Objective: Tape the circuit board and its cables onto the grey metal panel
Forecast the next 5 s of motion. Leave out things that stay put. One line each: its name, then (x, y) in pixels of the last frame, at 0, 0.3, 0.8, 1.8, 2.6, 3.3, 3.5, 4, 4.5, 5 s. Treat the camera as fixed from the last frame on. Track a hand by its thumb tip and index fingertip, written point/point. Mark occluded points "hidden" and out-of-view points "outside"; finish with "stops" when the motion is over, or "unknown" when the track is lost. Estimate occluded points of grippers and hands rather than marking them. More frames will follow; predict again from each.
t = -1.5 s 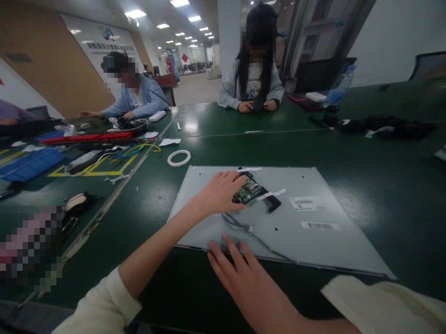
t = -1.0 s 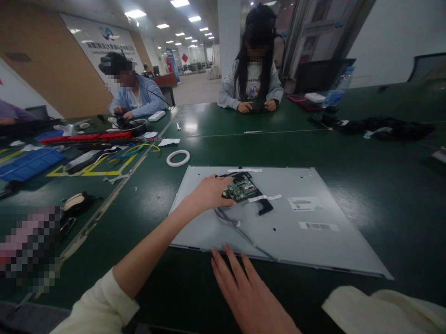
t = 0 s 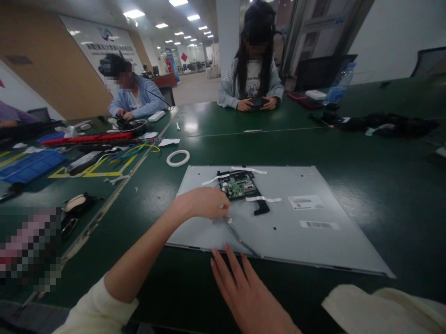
green circuit board in black bracket: (238, 186) (238, 186) (238, 186) (239, 187) (245, 190) (248, 189) stops
grey cable bundle: (228, 222) (211, 214) (200, 205) (205, 206) (205, 206) (205, 206) (205, 206) (206, 206) (209, 208) (210, 214)
left hand: (226, 212)/(221, 218) (212, 197)/(208, 203) (217, 180)/(215, 180) (226, 200)/(226, 166) (232, 203)/(232, 168) (231, 186)/(227, 164) (227, 186)/(224, 180) (209, 206)/(201, 212) (213, 204)/(206, 212) (239, 197)/(248, 187)
right hand: (221, 288)/(212, 263) (220, 290)/(212, 263) (225, 297)/(212, 265) (218, 293)/(211, 265) stops

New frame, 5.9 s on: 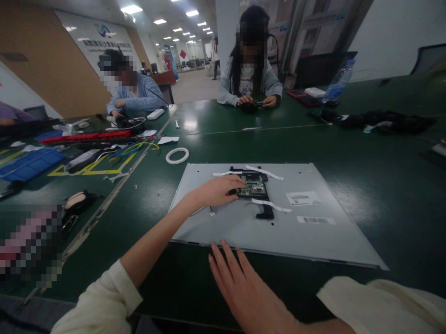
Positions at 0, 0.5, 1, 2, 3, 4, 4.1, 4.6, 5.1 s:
left hand: (237, 196)/(249, 190) (236, 197)/(250, 190) (236, 197)/(249, 190) (232, 200)/(247, 196) (227, 201)/(247, 198) (222, 175)/(224, 176) (222, 177)/(224, 177) (223, 174)/(224, 175) (224, 171)/(227, 170)
right hand: (218, 285)/(210, 259) (215, 282)/(204, 260) (218, 291)/(199, 266) (223, 290)/(206, 271) stops

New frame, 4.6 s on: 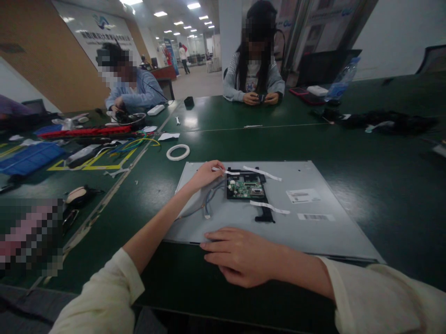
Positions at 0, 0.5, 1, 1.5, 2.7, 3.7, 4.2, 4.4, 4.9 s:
white tape strip: (227, 172) (227, 172) (226, 172) (224, 158) (226, 173) (227, 174) (228, 174) (228, 176) (222, 165)
left hand: (224, 171)/(225, 172) (225, 168)/(228, 167) (225, 168)/(229, 168) (221, 156)/(221, 155) (225, 171)/(224, 168) (226, 173)/(225, 171) (226, 174)/(225, 171) (226, 175)/(225, 172) (220, 160)/(221, 162)
right hand: (222, 271)/(207, 263) (222, 272)/(207, 265) (239, 201)/(233, 187) (242, 199)/(240, 183) (241, 200)/(238, 177) stops

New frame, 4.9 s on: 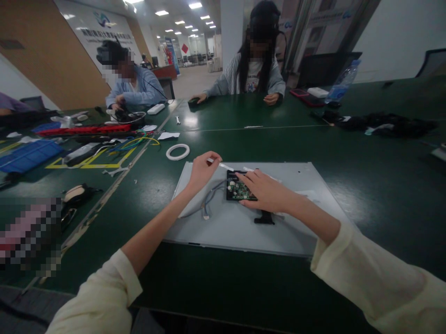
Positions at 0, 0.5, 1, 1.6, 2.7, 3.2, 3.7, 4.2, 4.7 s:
green circuit board in black bracket: (242, 189) (242, 189) (242, 189) (242, 190) (248, 191) (253, 191) (253, 190) stops
white tape strip: (222, 165) (228, 172) (230, 175) (228, 176) hidden (221, 174) stops
white tape strip: (254, 170) (254, 170) (254, 170) (254, 170) (254, 170) (254, 170) (262, 173) (269, 161) (269, 155)
left hand: (220, 160)/(221, 162) (228, 172)/(229, 170) (227, 174)/(229, 165) (224, 175)/(226, 170) (240, 181)/(247, 175) (249, 192)/(257, 184) (250, 188)/(258, 184) (248, 181)/(256, 177) (247, 181)/(256, 170)
right hand: (241, 202)/(237, 174) (241, 202)/(235, 174) (241, 202)/(238, 179) (241, 202)/(238, 179) (281, 175)/(275, 172) (272, 176)/(272, 178) (269, 180)/(269, 181) (272, 175)/(270, 173) (274, 171)/(273, 171)

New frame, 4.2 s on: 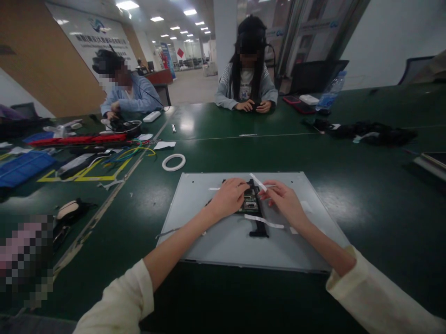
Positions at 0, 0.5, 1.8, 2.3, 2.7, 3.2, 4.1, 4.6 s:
white tape strip: (259, 183) (260, 179) (254, 186) (254, 189) stops
left hand: (242, 194)/(251, 189) (241, 194)/(250, 183) (242, 194)/(249, 184) (243, 194)/(249, 185) (242, 194)/(249, 184) (243, 194)/(249, 184) (262, 211)/(257, 216) (251, 214)/(247, 221)
right hand: (265, 188)/(263, 185) (267, 185)/(267, 183) (264, 191)/(256, 189) (260, 195)/(259, 192) (261, 199)/(263, 195) (261, 209)/(264, 217) (269, 224)/(267, 226) (265, 217)/(263, 220)

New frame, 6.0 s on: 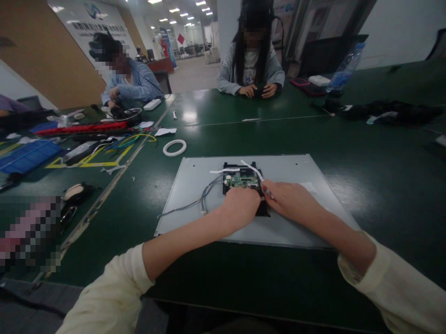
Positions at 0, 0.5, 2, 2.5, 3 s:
left hand: (253, 200)/(251, 203) (252, 201)/(247, 204) (240, 203)/(239, 210) stops
right hand: (268, 195)/(267, 193) (268, 194)/(269, 191) (281, 191)/(285, 192) (272, 192)/(275, 194) (272, 191)/(274, 194)

